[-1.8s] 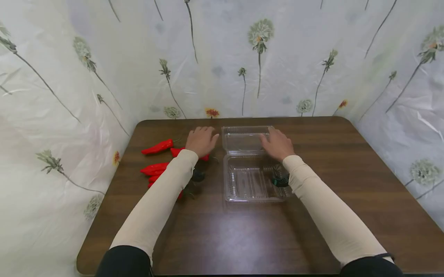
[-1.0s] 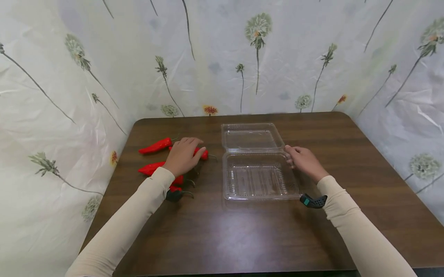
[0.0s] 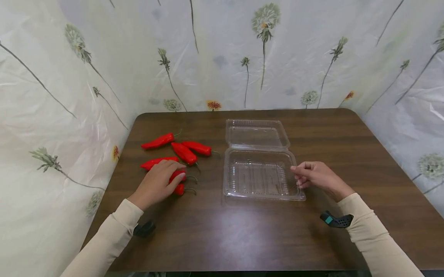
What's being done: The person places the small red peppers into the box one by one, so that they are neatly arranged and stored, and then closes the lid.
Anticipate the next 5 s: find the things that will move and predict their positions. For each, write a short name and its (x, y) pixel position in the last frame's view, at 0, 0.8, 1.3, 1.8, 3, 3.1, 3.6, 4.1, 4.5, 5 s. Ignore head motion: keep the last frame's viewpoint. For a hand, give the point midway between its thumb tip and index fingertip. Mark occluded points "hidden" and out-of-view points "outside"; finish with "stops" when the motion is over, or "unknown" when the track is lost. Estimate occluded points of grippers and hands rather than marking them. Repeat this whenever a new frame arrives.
small red pepper: (169, 190) (170, 190) (174, 186) (194, 177) (236, 163) (241, 162) (255, 160) (258, 165) (258, 168) (257, 170)
left hand: (195, 171) (190, 189) (193, 185) (212, 176) (253, 165) (257, 165) (270, 162) (272, 166) (271, 169) (271, 170)

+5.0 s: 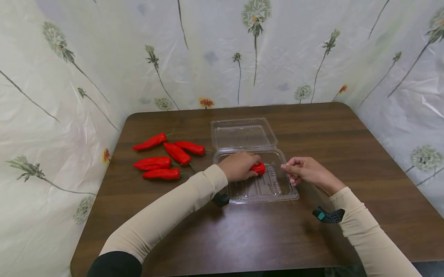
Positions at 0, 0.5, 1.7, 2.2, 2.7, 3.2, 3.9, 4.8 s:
small red pepper: (252, 168) (248, 171) (236, 172) stops
left hand: (266, 168) (262, 169) (226, 166) (202, 166) (188, 168) (184, 171) (183, 173) (185, 169)

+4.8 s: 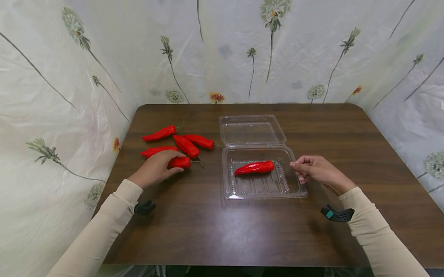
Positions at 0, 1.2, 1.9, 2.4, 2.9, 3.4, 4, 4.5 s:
small red pepper: (176, 162) (204, 163) (230, 167) (248, 172) (260, 173) (261, 175) (259, 176) (257, 177)
left hand: (194, 163) (221, 164) (246, 170) (263, 173) (274, 174) (274, 175) (271, 179) (269, 176)

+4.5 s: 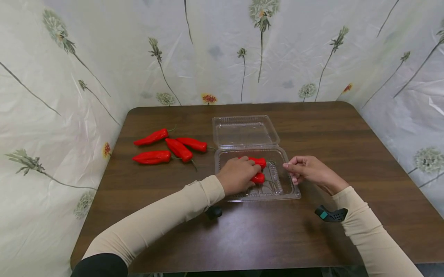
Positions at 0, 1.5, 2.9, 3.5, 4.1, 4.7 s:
left hand: (263, 177) (254, 171) (192, 139) (175, 133) (172, 134) (171, 135)

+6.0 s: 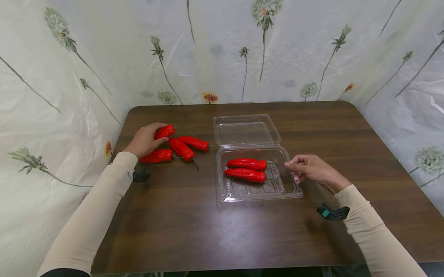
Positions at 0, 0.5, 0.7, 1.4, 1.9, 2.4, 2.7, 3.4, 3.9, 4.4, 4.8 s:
small red pepper: (161, 134) (177, 134) (184, 134) (206, 143) (227, 154) (244, 169) (249, 178) (256, 185) (255, 188) stops
left hand: (179, 133) (194, 134) (201, 134) (222, 143) (241, 155) (257, 169) (262, 177) (267, 185) (266, 189) (264, 189) (261, 187)

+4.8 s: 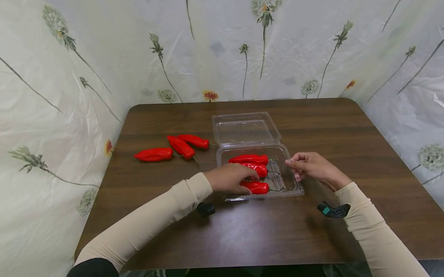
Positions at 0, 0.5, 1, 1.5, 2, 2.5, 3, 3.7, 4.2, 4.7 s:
small red pepper: (155, 155) (155, 155) (155, 155) (155, 155) (155, 155) (158, 155) (156, 156) (156, 154) (172, 151) (199, 151)
left hand: (261, 185) (251, 174) (228, 164) (195, 154) (177, 151) (176, 152) (177, 153) (177, 151) (193, 149) (218, 150)

